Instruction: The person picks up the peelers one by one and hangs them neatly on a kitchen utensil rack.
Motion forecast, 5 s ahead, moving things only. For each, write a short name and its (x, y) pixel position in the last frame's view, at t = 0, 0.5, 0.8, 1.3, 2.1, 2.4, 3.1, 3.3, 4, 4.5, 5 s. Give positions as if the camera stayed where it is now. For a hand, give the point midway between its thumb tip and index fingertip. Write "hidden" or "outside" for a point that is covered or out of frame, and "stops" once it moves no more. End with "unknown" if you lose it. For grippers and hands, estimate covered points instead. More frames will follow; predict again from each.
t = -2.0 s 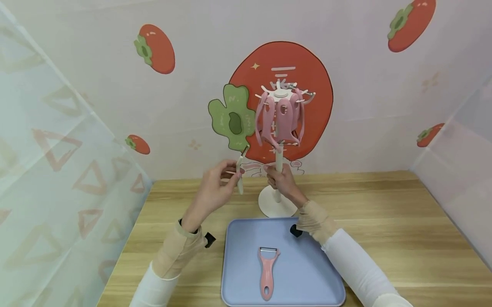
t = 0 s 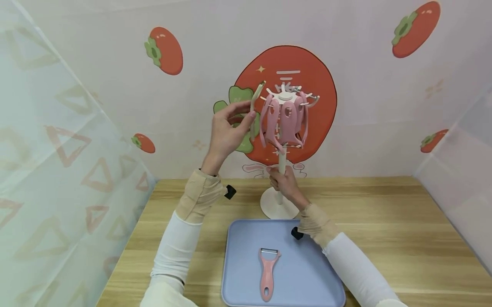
left hand: (251, 108) (256, 106) (259, 107) (260, 109) (257, 117) (253, 124) (259, 164) (263, 176) (282, 233) (277, 255) (269, 270)

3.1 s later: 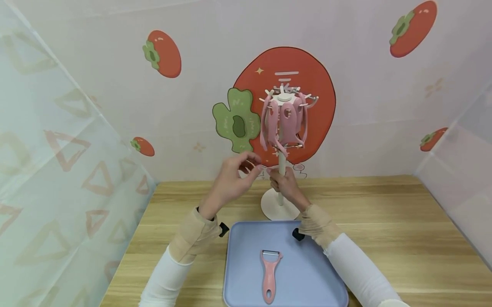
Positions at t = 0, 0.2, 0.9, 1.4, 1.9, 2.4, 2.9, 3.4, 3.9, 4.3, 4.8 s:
pink peeler: (270, 275) (270, 275) (270, 275) (270, 275) (269, 275) (269, 276) (272, 271) (275, 244) (266, 221) (259, 187) (254, 156)
left hand: (259, 165) (263, 178) (283, 235) (279, 256) (270, 272) (264, 277) (266, 270) (268, 249) (269, 223) (259, 190) (252, 153)

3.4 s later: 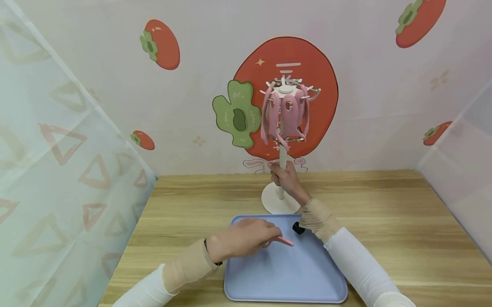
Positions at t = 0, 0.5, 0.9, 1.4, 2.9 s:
pink peeler: (275, 239) (266, 216) (259, 182) (255, 151) (264, 94)
left hand: (268, 243) (270, 218) (259, 185) (252, 148) (264, 93)

